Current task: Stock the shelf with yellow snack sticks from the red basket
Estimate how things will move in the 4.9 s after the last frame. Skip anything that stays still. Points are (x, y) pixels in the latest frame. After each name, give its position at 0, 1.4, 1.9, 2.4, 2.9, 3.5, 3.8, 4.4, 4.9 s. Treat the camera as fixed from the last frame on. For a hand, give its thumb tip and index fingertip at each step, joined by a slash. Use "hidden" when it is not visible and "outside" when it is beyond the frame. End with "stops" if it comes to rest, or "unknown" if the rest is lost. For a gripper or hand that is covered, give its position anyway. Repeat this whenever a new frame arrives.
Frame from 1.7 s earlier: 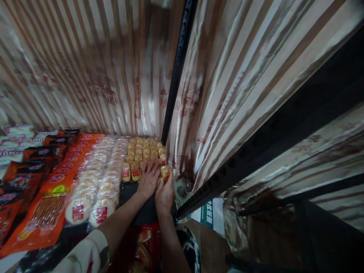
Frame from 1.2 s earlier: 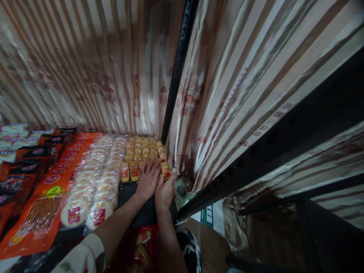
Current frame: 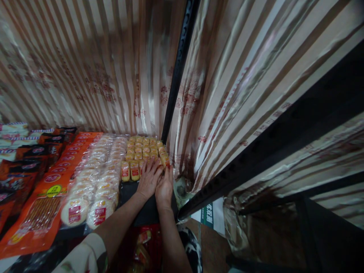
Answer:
left hand: (162, 175)/(164, 168) (163, 177)/(164, 166) (162, 177)/(165, 166) (163, 177)/(165, 165) (163, 179)/(166, 168) (151, 210)/(157, 197) (142, 214)/(146, 199) (138, 179)/(135, 166) (140, 171)/(137, 159)
right hand: (163, 176)/(166, 166) (163, 178)/(162, 169) (163, 179)/(163, 170) (162, 179)/(163, 170) (162, 185)/(163, 173) (156, 223)/(154, 204) (146, 223)/(146, 205) (158, 165)/(163, 158) (159, 156)/(162, 150)

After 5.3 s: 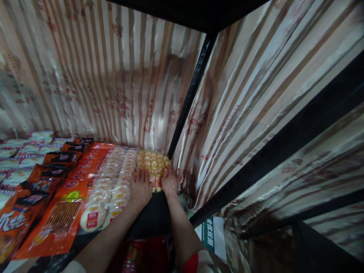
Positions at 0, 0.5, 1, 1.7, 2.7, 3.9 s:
left hand: (151, 182)/(149, 171) (156, 206)/(157, 192) (144, 204)/(141, 187) (146, 198)/(143, 183) (150, 199)/(148, 184) unknown
right hand: (167, 170)/(168, 165) (162, 196)/(163, 186) (155, 210)/(157, 199) (156, 196)/(160, 185) (159, 206)/(159, 194) unknown

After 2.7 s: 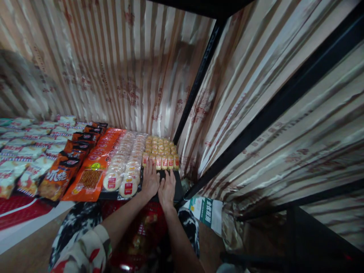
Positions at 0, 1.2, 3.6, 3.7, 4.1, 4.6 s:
yellow snack stick pack with red label: hidden hidden (137, 226) (139, 225) (142, 228) (145, 228)

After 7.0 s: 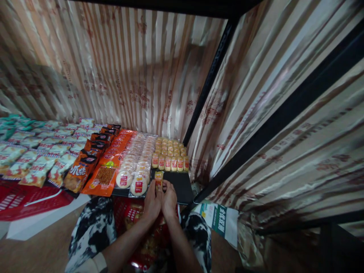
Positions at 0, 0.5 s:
yellow snack stick pack with red label: (159, 180) (156, 171)
right hand: (162, 185)/(161, 182) (159, 178)/(159, 173)

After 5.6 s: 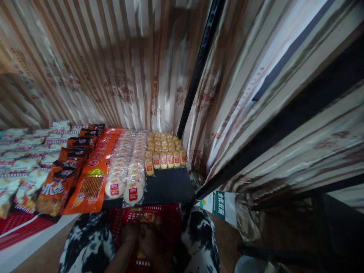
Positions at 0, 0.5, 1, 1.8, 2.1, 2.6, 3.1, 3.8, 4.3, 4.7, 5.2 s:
yellow snack stick pack with red label: hidden hidden (150, 231) (160, 225) (160, 221) (165, 206) (165, 191) (161, 175) (159, 167) (158, 166) (157, 165)
right hand: (140, 231)/(137, 231) (145, 231)/(144, 228) (156, 224)/(154, 227) (171, 213)/(164, 211) (171, 211)/(169, 203) (164, 213)/(165, 204) (167, 198)/(168, 187) (164, 178)/(164, 170) (161, 172)/(162, 164) (161, 170)/(163, 163) (160, 171)/(160, 168)

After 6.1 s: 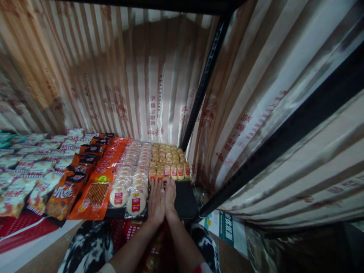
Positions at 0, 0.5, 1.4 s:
left hand: (161, 190)/(160, 181) (162, 194)/(160, 182) (165, 185)/(166, 172)
right hand: (164, 185)/(161, 183) (172, 183)/(170, 181) (173, 179)/(178, 170)

